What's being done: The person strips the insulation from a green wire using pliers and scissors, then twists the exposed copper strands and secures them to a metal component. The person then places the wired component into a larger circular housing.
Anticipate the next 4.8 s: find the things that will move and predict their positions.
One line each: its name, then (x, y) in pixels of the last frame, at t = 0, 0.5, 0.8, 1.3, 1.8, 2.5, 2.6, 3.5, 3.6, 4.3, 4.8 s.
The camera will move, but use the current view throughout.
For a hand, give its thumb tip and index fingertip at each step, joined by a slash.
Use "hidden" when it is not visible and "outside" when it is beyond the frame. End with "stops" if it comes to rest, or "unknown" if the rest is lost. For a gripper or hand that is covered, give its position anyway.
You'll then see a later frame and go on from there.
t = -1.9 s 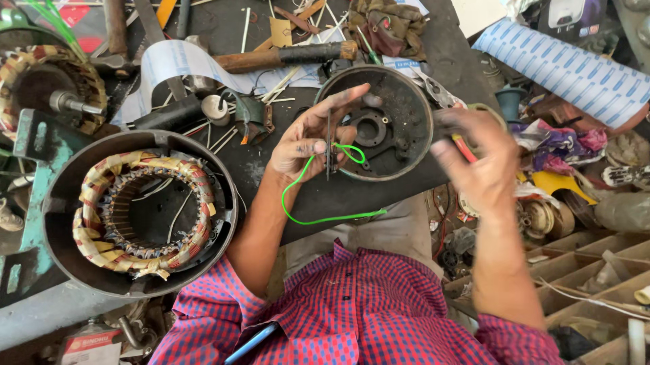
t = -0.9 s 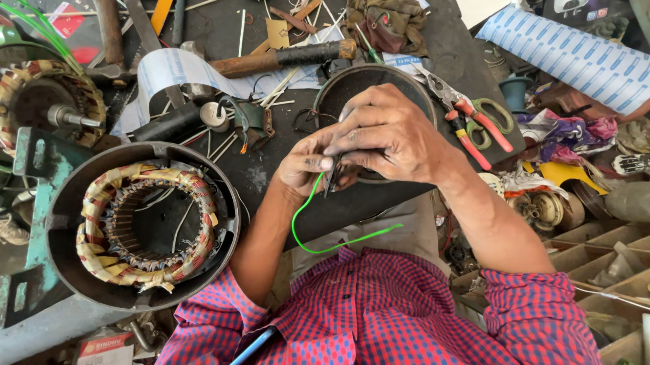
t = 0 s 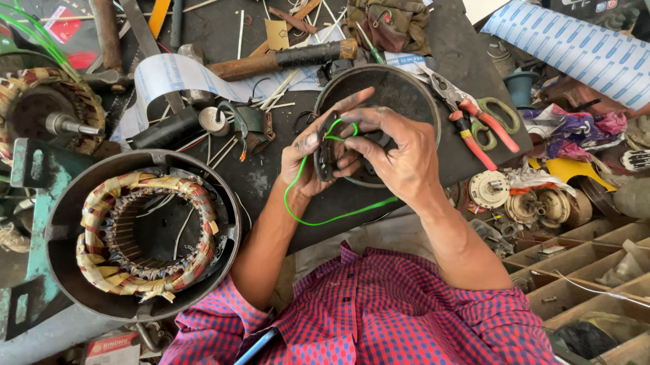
dark horseshoe-shaped switch plate: (326, 150) (327, 153) (327, 157) (339, 169) (356, 168) (362, 253) (367, 264) (383, 291) (387, 291) (374, 294) (367, 285)
green wire: (292, 214) (291, 221) (302, 221) (309, 228) (393, 214) (397, 278) (401, 285) (414, 318) (413, 316) (395, 299) (395, 265)
left hand: (313, 141)/(365, 92) (313, 141)/(361, 90) (314, 144)/(359, 92) (325, 157)/(357, 94) (355, 185)/(343, 137) (364, 259)/(378, 259) (384, 280)/(390, 281) (399, 322)/(436, 334) (404, 325)/(443, 335) (378, 300)/(361, 249) (369, 287)/(345, 242)
right hand: (348, 143)/(350, 116) (347, 138)/(337, 115) (334, 140)/(339, 119) (325, 195)/(346, 153) (406, 188)/(401, 175) (403, 286)/(404, 278) (406, 291)/(403, 284) (428, 318)/(405, 265) (419, 313)/(402, 264) (405, 305)/(408, 298) (390, 292)/(389, 293)

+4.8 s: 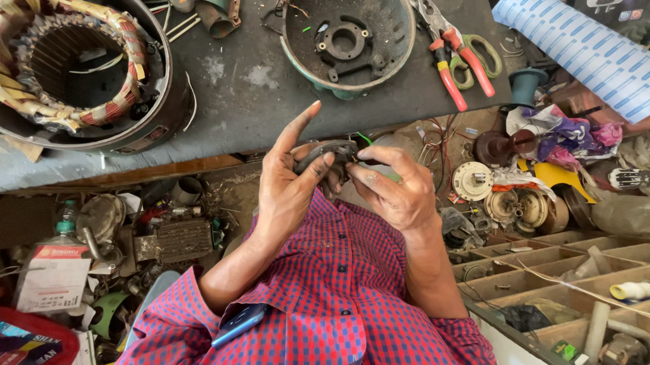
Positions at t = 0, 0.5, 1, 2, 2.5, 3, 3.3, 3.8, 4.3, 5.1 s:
dark horseshoe-shaped switch plate: (330, 157) (329, 151) (325, 153) (329, 156) (336, 165) (335, 168) (332, 169) (337, 180) (342, 181) (347, 191)
green wire: (364, 139) (348, 153) (356, 164) (373, 185) (377, 196) (376, 210) (373, 218) (381, 220) (373, 243) (382, 242)
left hand: (332, 157)/(314, 105) (325, 154)/(308, 102) (329, 148)/(312, 99) (332, 157)/(311, 100) (338, 164)/(317, 107) (338, 170)/(316, 115) (343, 178)/(317, 117) (341, 184)/(327, 130) (344, 182)/(331, 131) (351, 192)/(341, 147)
right hand: (353, 173)/(352, 165) (353, 161)/(355, 152) (353, 166)/(344, 152) (346, 163)/(353, 141) (356, 171)/(362, 143) (360, 172)/(364, 146) (353, 171)/(362, 145) (366, 177)/(362, 156) (358, 173)/(358, 166) (356, 191)/(351, 187)

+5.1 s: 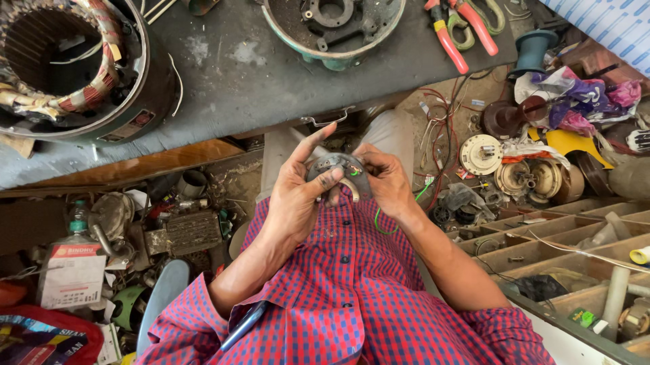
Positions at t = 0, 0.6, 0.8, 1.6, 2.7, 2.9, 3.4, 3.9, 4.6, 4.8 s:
dark horseshoe-shaped switch plate: (341, 172) (342, 171) (340, 169) (337, 165) (333, 160) (331, 160) (342, 170) (337, 174) (345, 187) (347, 189)
green wire: (380, 223) (377, 193) (369, 204) (364, 193) (356, 180) (349, 175) (365, 201) (387, 171) (396, 190) (389, 194)
left hand: (343, 173)/(331, 126) (352, 175)/(338, 121) (352, 176)/(335, 120) (347, 171)/(326, 112) (342, 166)/(314, 109) (336, 164)/(309, 110) (328, 167)/(325, 114) (338, 186)/(339, 127) (347, 194)/(344, 129) (350, 195)/(343, 124)
right hand: (351, 172)/(345, 169) (368, 172)/(358, 151) (362, 170)/(355, 152) (362, 166)/(348, 144) (353, 158)/(342, 139) (353, 160)/(341, 141) (362, 182)/(353, 165) (405, 166)/(394, 157) (403, 146)/(400, 131) (386, 155)/(377, 145)

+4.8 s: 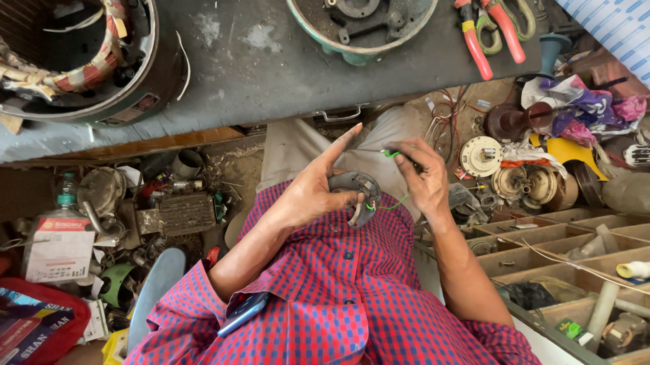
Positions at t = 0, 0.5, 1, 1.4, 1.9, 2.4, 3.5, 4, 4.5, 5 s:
dark horseshoe-shaped switch plate: (359, 193) (364, 197) (368, 199) (370, 200) (371, 200) (373, 198) (359, 180) (358, 177) (359, 178) (344, 180)
green wire: (400, 201) (389, 208) (378, 214) (379, 217) (380, 214) (383, 211) (377, 146) (379, 148) (375, 161) (376, 191)
left hand: (361, 200)/(360, 126) (362, 206)/(358, 122) (367, 207)/(360, 123) (370, 208)/(364, 126) (371, 207)/(368, 126) (373, 195)/(373, 131) (360, 185)/(378, 153) (361, 173)/(365, 151) (361, 175)/(363, 153) (336, 163)/(343, 160)
right hand: (399, 159)/(390, 148) (378, 176)/(369, 168) (377, 183)/(367, 179) (375, 186)/(369, 181) (373, 185)/(367, 179) (375, 176)/(377, 164) (366, 184)/(368, 177) (383, 178)/(381, 169) (372, 166)/(376, 157) (354, 144)/(355, 132)

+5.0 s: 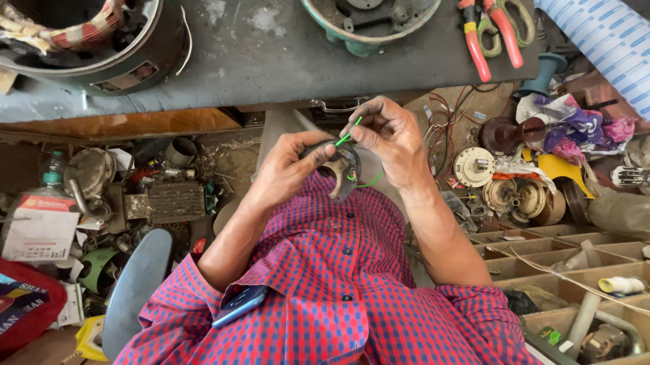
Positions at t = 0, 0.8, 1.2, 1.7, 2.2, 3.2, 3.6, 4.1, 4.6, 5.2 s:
red-handled pliers: (481, 13) (481, 13) (481, 13) outside (465, 1) stops
green-handled scissors: (501, 23) (501, 23) (501, 23) (501, 23) (500, 1) (382, 160) (377, 160) (373, 160) (373, 153) (377, 166)
dark horseshoe-shaped switch plate: (340, 167) (328, 168) (319, 166) (314, 167) (315, 163) (337, 161) (335, 168) (336, 174) (334, 178) (337, 191)
green wire: (373, 180) (370, 171) (379, 160) (375, 160) (374, 154) (352, 104) (354, 121) (362, 183) (366, 202) (372, 219)
left hand: (334, 149)/(340, 148) (324, 149)/(330, 152) (312, 145)/(319, 152) (307, 148)/(316, 150) (305, 144)/(314, 148) (338, 154)/(338, 141) (342, 160)/(336, 149) (335, 163)/(338, 155) (331, 155)/(336, 146) (337, 169)/(343, 161)
right hand: (353, 130)/(355, 119) (351, 122)/(348, 117) (489, 62)/(497, 42) (458, 54)/(482, 26) (496, 50)/(519, 11) (375, 204)/(389, 157) (382, 195)/(386, 158) (373, 199)/(379, 157) (399, 180)/(379, 144) (380, 201)/(378, 161)

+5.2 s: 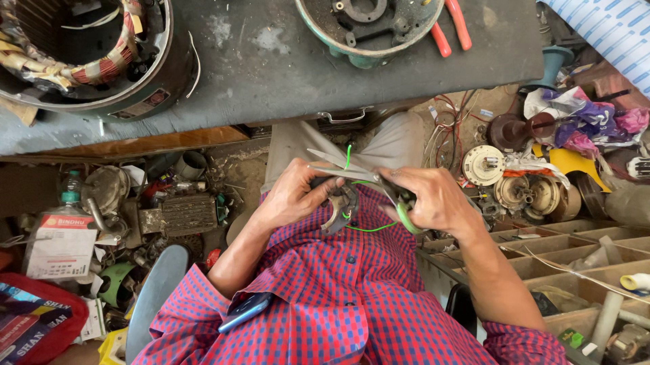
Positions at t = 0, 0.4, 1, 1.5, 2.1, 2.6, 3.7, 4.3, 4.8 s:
green-handled scissors: (376, 179) (378, 192) (529, 119) (465, 111) (503, 32) (508, 42) stops
dark horseshoe-shaped switch plate: (340, 203) (340, 207) (330, 211) (332, 206) (330, 205) (337, 199) (340, 177) (340, 179) (337, 182)
green wire: (376, 229) (391, 240) (396, 223) (404, 223) (404, 226) (397, 223) (344, 160) (346, 159) (356, 163)
left hand: (339, 182)/(345, 174) (343, 188)/(356, 184) (334, 193)/(347, 186) (335, 180)/(347, 181) (332, 178)/(345, 181) (340, 179)/(343, 176) (337, 173)/(341, 163) stops
right hand: (384, 211)/(379, 172) (398, 227)/(375, 197) (521, 139)/(503, 132) (430, 153)/(465, 110) (491, 67)/(499, 45) (353, 172)/(358, 160) (353, 172)/(358, 166) (355, 176)/(359, 163) (370, 173)/(367, 160)

